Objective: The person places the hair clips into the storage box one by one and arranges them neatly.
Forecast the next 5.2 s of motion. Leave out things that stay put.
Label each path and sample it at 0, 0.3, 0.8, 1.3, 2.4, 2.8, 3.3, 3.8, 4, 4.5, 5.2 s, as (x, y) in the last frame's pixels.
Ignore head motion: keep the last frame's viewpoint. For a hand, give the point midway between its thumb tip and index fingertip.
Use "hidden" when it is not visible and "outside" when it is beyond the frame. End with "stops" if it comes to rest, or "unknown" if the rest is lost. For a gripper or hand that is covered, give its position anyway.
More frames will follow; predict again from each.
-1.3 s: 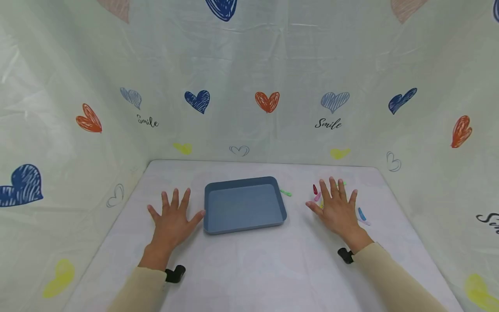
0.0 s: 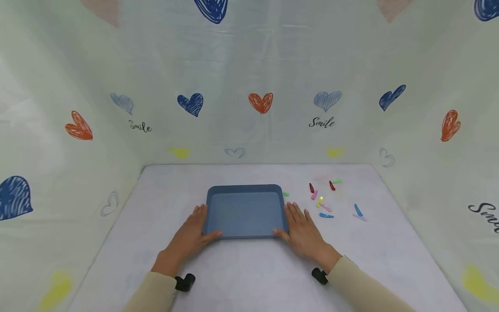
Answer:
green hair clip: (286, 194) (286, 194) (286, 194) (286, 194) (286, 194) (285, 192) (285, 191) (284, 190) (284, 190) (288, 189) (275, 185)
right hand: (278, 220) (278, 219) (276, 217) (282, 208) (285, 185) (285, 189) (281, 191) (281, 192) (281, 192) (289, 186) (275, 181)

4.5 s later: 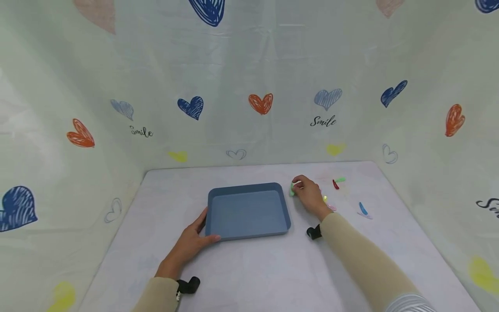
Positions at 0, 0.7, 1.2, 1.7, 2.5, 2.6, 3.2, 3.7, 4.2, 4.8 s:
green hair clip: (292, 190) (279, 186) (252, 191) (232, 200) (220, 210) stops
right hand: (292, 186) (278, 182) (250, 189) (229, 197) (217, 206) (217, 207) (216, 210) (216, 210) (216, 208) (224, 200)

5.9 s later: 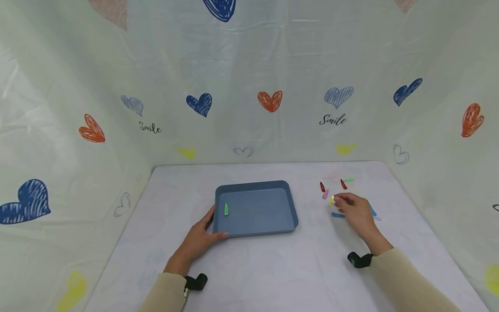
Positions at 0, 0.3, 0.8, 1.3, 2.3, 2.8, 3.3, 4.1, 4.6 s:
blue hair clip: (338, 215) (338, 215) (335, 215) (334, 214) (334, 213) (336, 214) (330, 207) (302, 189) (283, 185)
right hand: (335, 198) (352, 211) (336, 207) (335, 212) (333, 214) (336, 211) (332, 203) (302, 186) (282, 181)

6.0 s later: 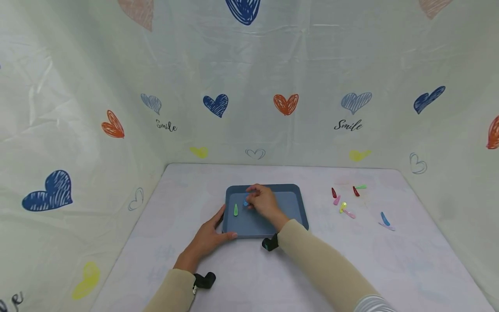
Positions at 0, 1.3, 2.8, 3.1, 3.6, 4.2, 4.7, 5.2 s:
blue hair clip: (247, 202) (243, 207) (240, 211) stops
right hand: (244, 196) (238, 206) (236, 208) (236, 206) (238, 202) (257, 192) (321, 185) (351, 200)

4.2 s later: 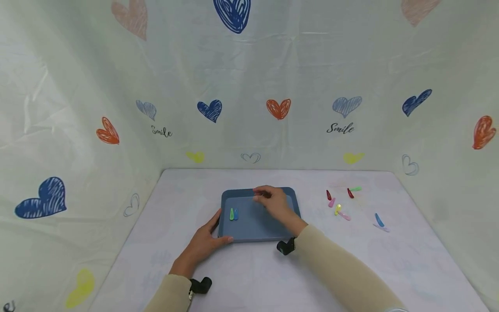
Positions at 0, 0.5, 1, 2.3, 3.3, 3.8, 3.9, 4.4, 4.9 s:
light pink hair clip: hidden hidden (347, 217) (344, 213) (343, 213) (344, 210) (344, 208) (330, 199) (314, 192)
right hand: (252, 195) (315, 188) (345, 202) (344, 214) (343, 214) (346, 208) (345, 206) (330, 195) (311, 189)

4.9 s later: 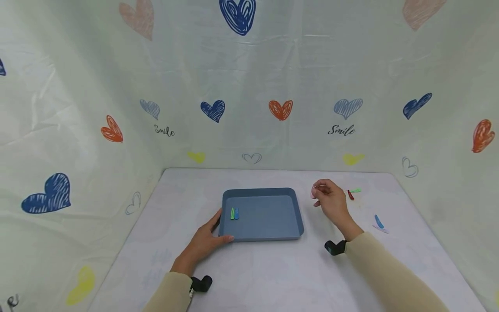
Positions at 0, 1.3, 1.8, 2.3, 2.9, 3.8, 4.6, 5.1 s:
light pink hair clip: (314, 192) (258, 196) (246, 205) (241, 211) stops
right hand: (312, 190) (256, 193) (244, 202) (240, 208) (238, 211) (237, 211) (241, 202) (270, 188)

